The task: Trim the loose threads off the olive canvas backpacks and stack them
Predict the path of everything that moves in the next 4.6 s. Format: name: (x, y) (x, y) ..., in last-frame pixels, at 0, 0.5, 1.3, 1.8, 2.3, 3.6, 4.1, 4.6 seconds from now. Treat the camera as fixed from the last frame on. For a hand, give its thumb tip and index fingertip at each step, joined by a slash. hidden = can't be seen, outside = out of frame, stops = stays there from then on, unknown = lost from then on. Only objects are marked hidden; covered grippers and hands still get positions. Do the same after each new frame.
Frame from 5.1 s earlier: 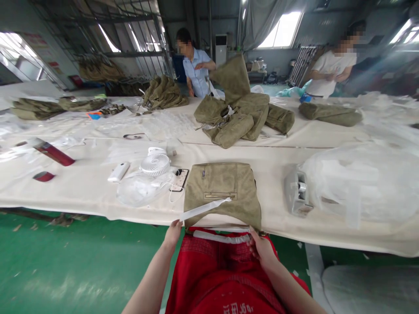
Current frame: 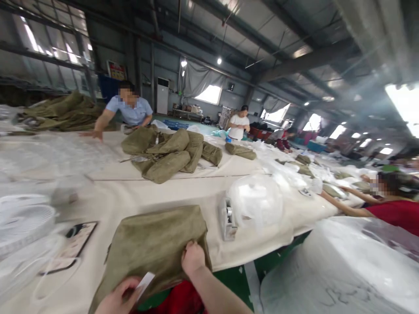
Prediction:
olive canvas backpack: (157, 251) (153, 254) (159, 255) (161, 252) (162, 251) (160, 250) (160, 243) (159, 237)
small white wrapping piece: (130, 287) (152, 277) (173, 260) (173, 259) (171, 258) (174, 254) hidden hidden
right hand: (187, 254)/(189, 247) (176, 261)/(175, 259) (180, 259)/(176, 259) (182, 258)/(177, 259) (178, 256)/(180, 264) (176, 253)/(178, 261) unknown

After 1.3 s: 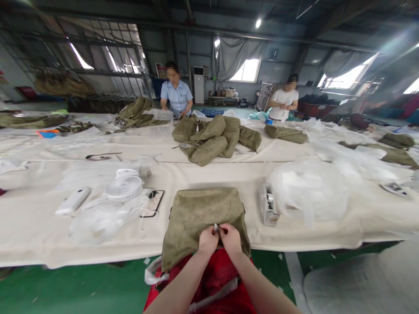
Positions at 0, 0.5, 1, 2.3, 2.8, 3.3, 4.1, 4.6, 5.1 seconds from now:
olive canvas backpack: (205, 222) (206, 220) (206, 220) (206, 219) (205, 213) (204, 208) (201, 220) (203, 220) (205, 219)

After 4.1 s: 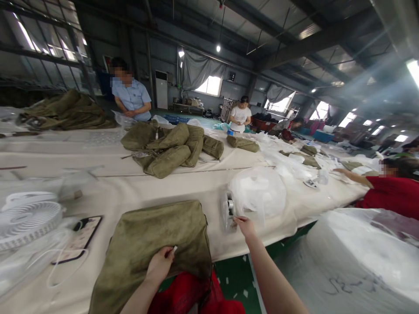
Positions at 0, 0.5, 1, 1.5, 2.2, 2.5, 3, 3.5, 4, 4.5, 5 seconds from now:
small white wrapping piece: (175, 249) (175, 248) (176, 250) (175, 253) (174, 255) (174, 256) (172, 255) (172, 256) (173, 255) (174, 261) (177, 252)
left hand: (172, 251)/(175, 253) (172, 250)/(174, 253) (172, 254)/(175, 254) (170, 258)/(171, 250) (171, 257)/(175, 257) (170, 259)/(174, 257) (167, 261)/(166, 257) (169, 260)/(171, 255) (169, 265)/(176, 255) (160, 259)/(162, 254) (166, 252)/(172, 244)

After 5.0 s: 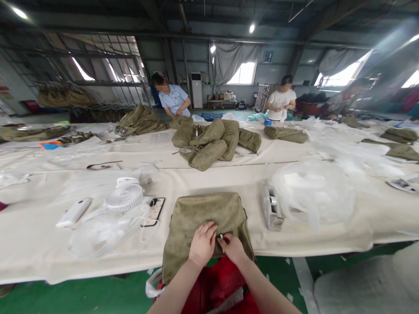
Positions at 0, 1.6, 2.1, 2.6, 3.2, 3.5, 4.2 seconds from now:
small white wrapping piece: (221, 236) (225, 231) (228, 229) (230, 227) (230, 227) (228, 228) (222, 228)
left hand: (213, 234)/(217, 228) (222, 225)/(221, 220) (224, 225)/(225, 225) (226, 229)/(226, 227) (227, 227)/(226, 224) (225, 220)/(227, 218) (204, 245)/(203, 226)

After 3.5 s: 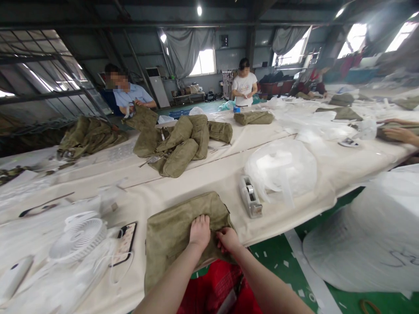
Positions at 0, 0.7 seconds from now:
left hand: (206, 225)/(208, 222) (188, 262)/(182, 242)

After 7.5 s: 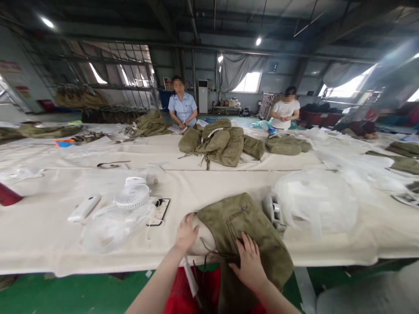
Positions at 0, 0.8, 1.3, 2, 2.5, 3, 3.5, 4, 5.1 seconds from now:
olive canvas backpack: (242, 244) (226, 219) (224, 222) (224, 222) (224, 220) (217, 230) (219, 228) (221, 228) (219, 224)
long white wrapping strip: hidden hidden hidden hidden (193, 262) (169, 313) outside (171, 313) (204, 284)
right hand: (235, 260)/(237, 240) (259, 227)/(259, 209) (310, 224)/(309, 220) (227, 275)/(219, 276) (225, 232)/(233, 241) (220, 261)/(219, 259) (219, 252)/(219, 249) (217, 252)/(215, 252) (232, 241)/(231, 236)

